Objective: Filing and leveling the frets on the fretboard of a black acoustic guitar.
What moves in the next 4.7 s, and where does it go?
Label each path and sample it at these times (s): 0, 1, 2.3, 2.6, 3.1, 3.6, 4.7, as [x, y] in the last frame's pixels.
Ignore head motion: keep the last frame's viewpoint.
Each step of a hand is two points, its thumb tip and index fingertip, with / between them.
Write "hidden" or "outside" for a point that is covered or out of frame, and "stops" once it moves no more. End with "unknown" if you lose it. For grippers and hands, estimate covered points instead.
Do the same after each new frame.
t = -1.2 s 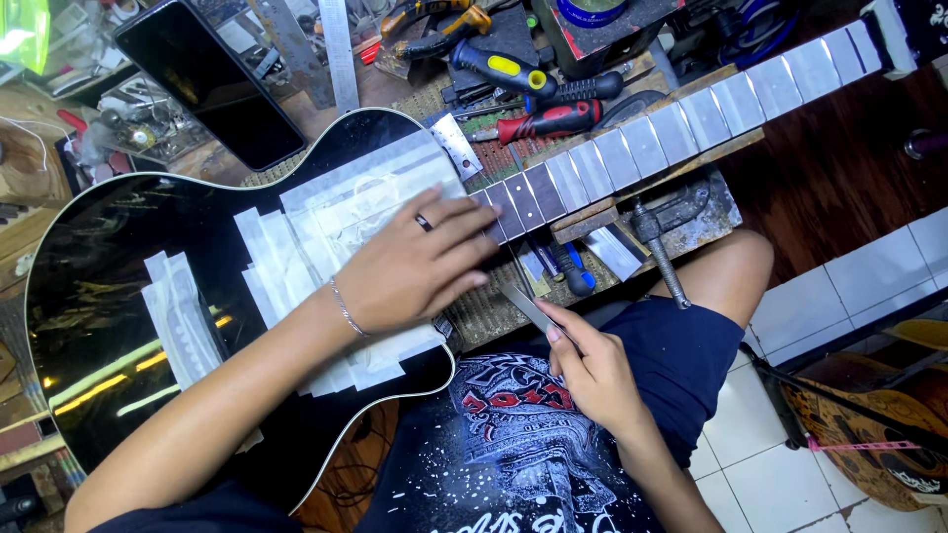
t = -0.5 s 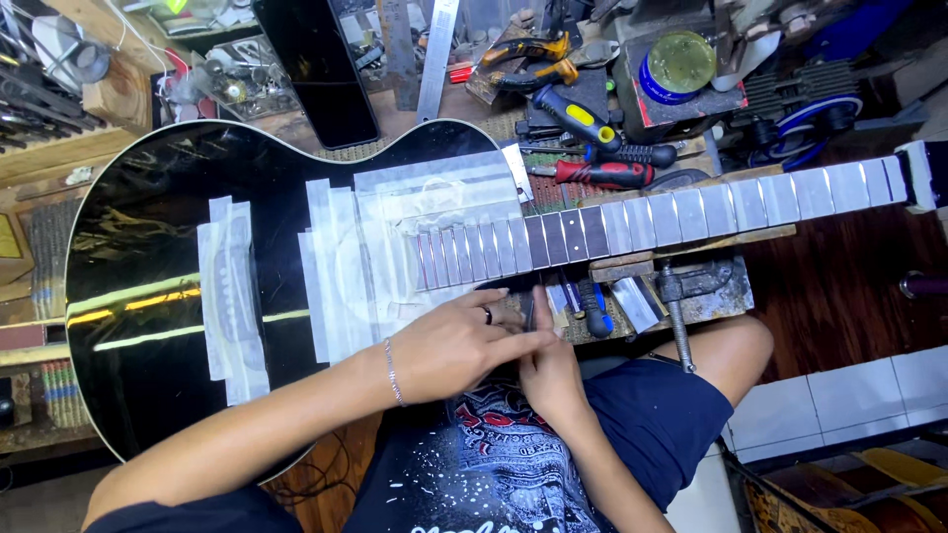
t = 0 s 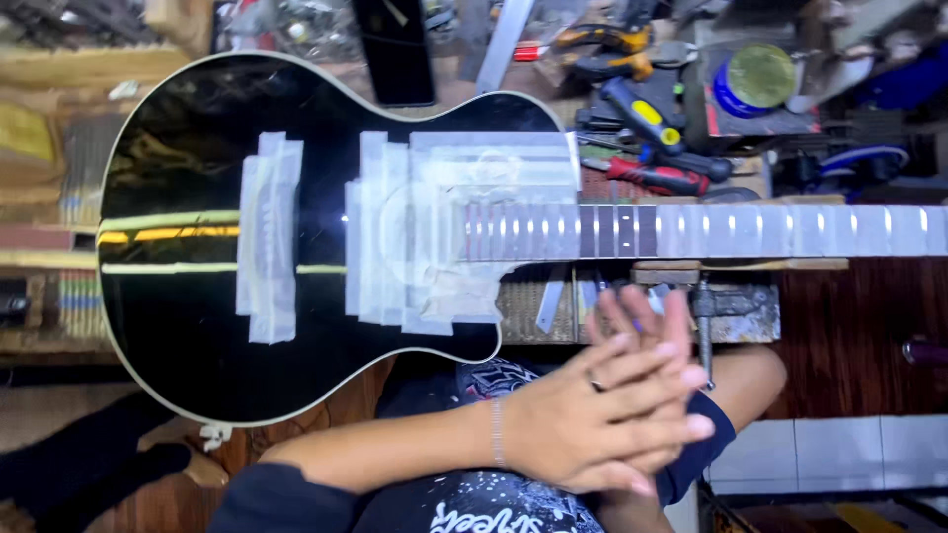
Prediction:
left hand: [644, 468]/[697, 415] [657, 502]/[714, 474] [584, 271]/[583, 253] [582, 243]/[588, 219] [570, 250]/[577, 186] [549, 218]/[551, 155] [390, 197]/[419, 177]
right hand: [646, 319]/[606, 307] [780, 391]/[750, 286] [596, 372]/[583, 341] [594, 368]/[580, 340] [593, 368]/[580, 339] [618, 369]/[607, 342] [627, 362]/[623, 338]

